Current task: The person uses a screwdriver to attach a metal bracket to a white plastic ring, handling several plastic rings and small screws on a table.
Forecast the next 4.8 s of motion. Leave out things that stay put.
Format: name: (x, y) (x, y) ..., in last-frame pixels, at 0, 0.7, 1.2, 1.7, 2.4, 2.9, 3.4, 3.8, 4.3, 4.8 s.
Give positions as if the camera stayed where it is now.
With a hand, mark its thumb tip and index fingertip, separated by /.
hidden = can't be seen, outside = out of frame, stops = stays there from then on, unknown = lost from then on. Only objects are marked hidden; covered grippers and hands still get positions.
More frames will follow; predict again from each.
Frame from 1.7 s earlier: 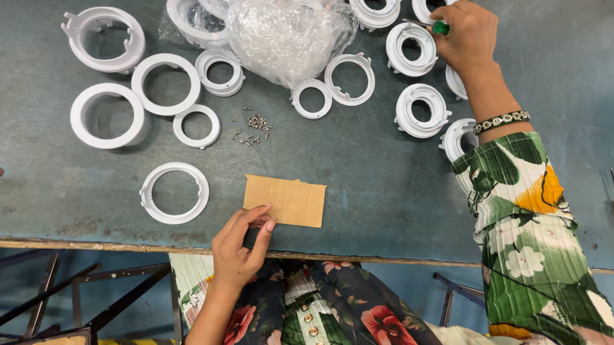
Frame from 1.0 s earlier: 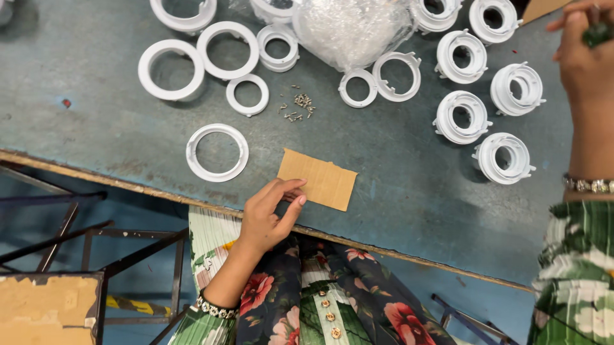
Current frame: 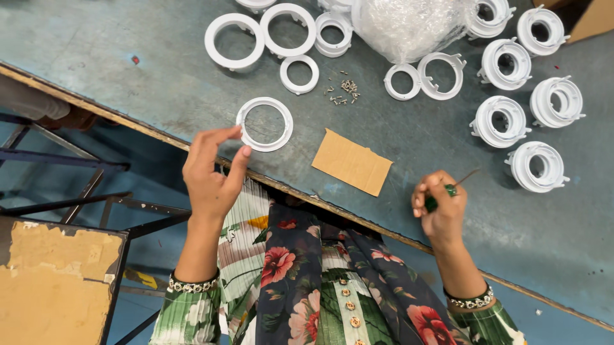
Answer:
green-handled screwdriver: (448, 191) (424, 191) (421, 194) (419, 196) (422, 194) (421, 190) (420, 202) (389, 172) (395, 185) (426, 183)
larger white plastic ring: (264, 125) (274, 127) (344, 158) stops
small white plastic ring: (299, 74) (299, 74) (299, 74) (299, 74) (299, 74) (300, 111) (315, 140) (336, 177) (346, 180) (340, 174)
left hand: (250, 147)/(236, 127) (293, 146)/(242, 98) (354, 182)/(332, 131) (361, 185)/(337, 133) (291, 98)/(291, 73) (294, 95)/(301, 89) (323, 135)/(338, 135) (348, 174)/(360, 176) (332, 176)/(344, 158) (342, 201)/(346, 145)
right hand: (434, 179)/(426, 188) (407, 183)/(403, 190) (404, 185)/(400, 192) (401, 188)/(397, 194) (404, 185)/(401, 192) (402, 183)/(400, 190) (398, 188)/(390, 179) (364, 166)/(354, 160) (370, 180)/(365, 174) (402, 173)/(397, 168)

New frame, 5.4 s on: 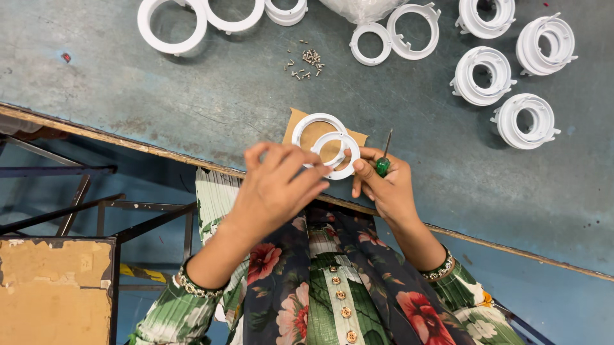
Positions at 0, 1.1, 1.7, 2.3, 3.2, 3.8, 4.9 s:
green-handled screwdriver: (383, 164) (366, 170) (376, 170) (377, 164) (380, 156) (373, 153) (359, 167)
small white plastic ring: (335, 155) (322, 143) (322, 141) (316, 143) stops
small metal screw: hidden hidden hidden hidden hidden (301, 100) (313, 161)
left hand: (326, 187)/(328, 168) (309, 162)/(318, 162) (308, 161)/(309, 142) (287, 125)/(284, 108) (291, 74)/(291, 66) (296, 99)/(301, 93) (305, 160)/(305, 138)
right hand: (356, 162)/(348, 152) (344, 171)/(356, 136) (355, 168)/(369, 137) (362, 165)/(366, 145) (375, 161)/(369, 146) (370, 158)/(367, 141) (355, 170)/(361, 162)

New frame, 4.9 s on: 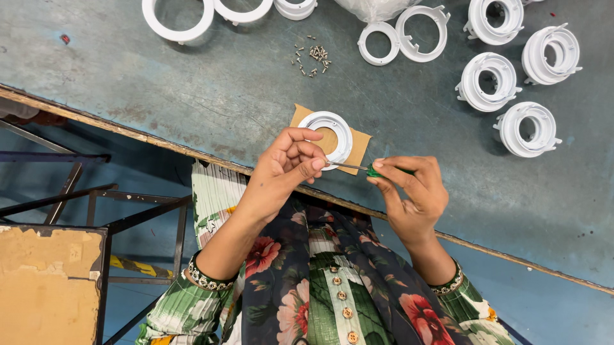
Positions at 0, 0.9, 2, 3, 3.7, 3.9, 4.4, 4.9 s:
green-handled screwdriver: (374, 172) (389, 177) (390, 178) (389, 175) (392, 183) (392, 178) (389, 176) (388, 175)
small metal screw: (327, 162) (355, 161) (357, 161) (356, 163) (357, 166) (356, 165) stops
left hand: (319, 161)/(320, 138) (331, 177)/(324, 146) (344, 168)/(345, 152) stops
right hand: (369, 174)/(378, 167) (384, 183)/(394, 172) (386, 183)/(394, 172) (387, 177)/(389, 167) (374, 189)/(397, 170) (382, 181)/(396, 170) (379, 179)/(390, 169) (381, 178)/(389, 168)

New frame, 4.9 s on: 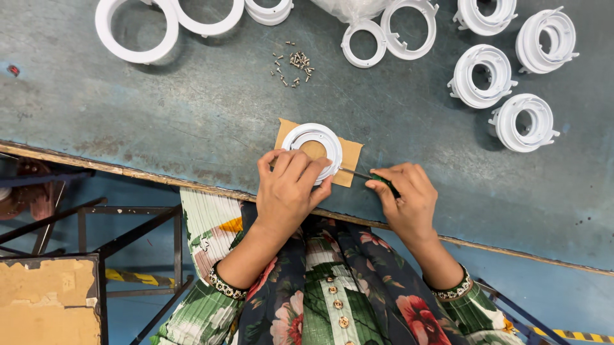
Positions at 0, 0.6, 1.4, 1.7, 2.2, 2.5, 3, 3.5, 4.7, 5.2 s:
green-handled screwdriver: (376, 178) (372, 178) (381, 177) (382, 177) (383, 176) (382, 177) (385, 176) (390, 178) (380, 184) (380, 184)
larger white plastic ring: (312, 153) (311, 153) (311, 154) (309, 150) (302, 149) (300, 149) (306, 146) stops
small white plastic ring: (313, 153) (311, 153) (312, 154) (309, 150) (303, 149) (300, 149) (306, 146) stops
left hand: (331, 177)/(326, 160) (330, 177)/(326, 160) (325, 183)/(325, 169) (290, 172)/(288, 155) (301, 179)/(306, 169) (319, 177)/(316, 162) (297, 148)/(295, 133) (276, 42)/(273, 38) (316, 177)/(325, 170) (323, 184)/(324, 168)
right hand: (370, 181)/(377, 171) (366, 178)/(373, 173) (377, 177)/(384, 171) (376, 179)/(384, 173) (378, 176)/(386, 171) (377, 177)/(387, 172) (380, 176)/(388, 171) (384, 174)/(389, 170) (373, 186)/(380, 178) (373, 188)/(378, 183)

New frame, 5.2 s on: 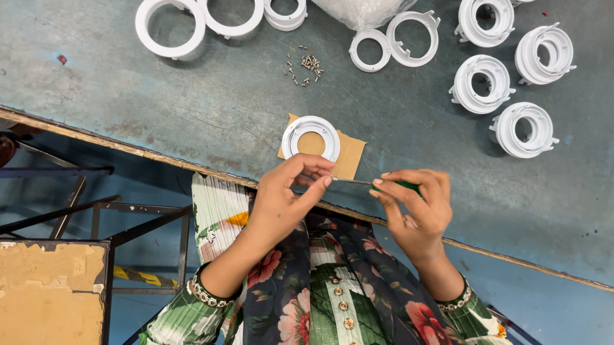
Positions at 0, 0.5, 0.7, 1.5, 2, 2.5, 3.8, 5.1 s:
small metal screw: (334, 178) (347, 168) (336, 166) (337, 165) (338, 169) stops
left hand: (326, 181)/(329, 166) (321, 178)/(309, 152) (328, 177)/(325, 156) stops
right hand: (374, 188)/(379, 182) (377, 186)/(384, 176) (369, 186)/(375, 176) stops

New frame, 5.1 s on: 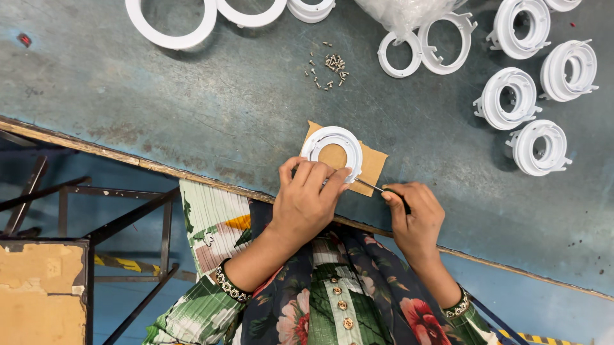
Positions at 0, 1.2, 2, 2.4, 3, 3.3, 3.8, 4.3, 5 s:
green-handled screwdriver: (389, 193) (384, 202) (384, 197) (379, 190) (397, 194) (401, 196) (383, 194) (381, 196) (386, 200)
left hand: (345, 185)/(347, 169) (344, 187)/(345, 171) (342, 186)/(343, 171) (343, 187)/(343, 171) (335, 186)/(329, 164) (330, 178)/(340, 166) (344, 178)/(345, 161) (344, 179)/(347, 164) (349, 185)/(351, 170)
right hand: (385, 191)/(390, 188) (372, 200)/(389, 194) (375, 197)/(389, 191) (378, 187)/(386, 191) (389, 194)/(400, 190) (393, 202)/(400, 190) (379, 199)/(387, 187) (377, 201)/(386, 190) (383, 201)/(389, 193)

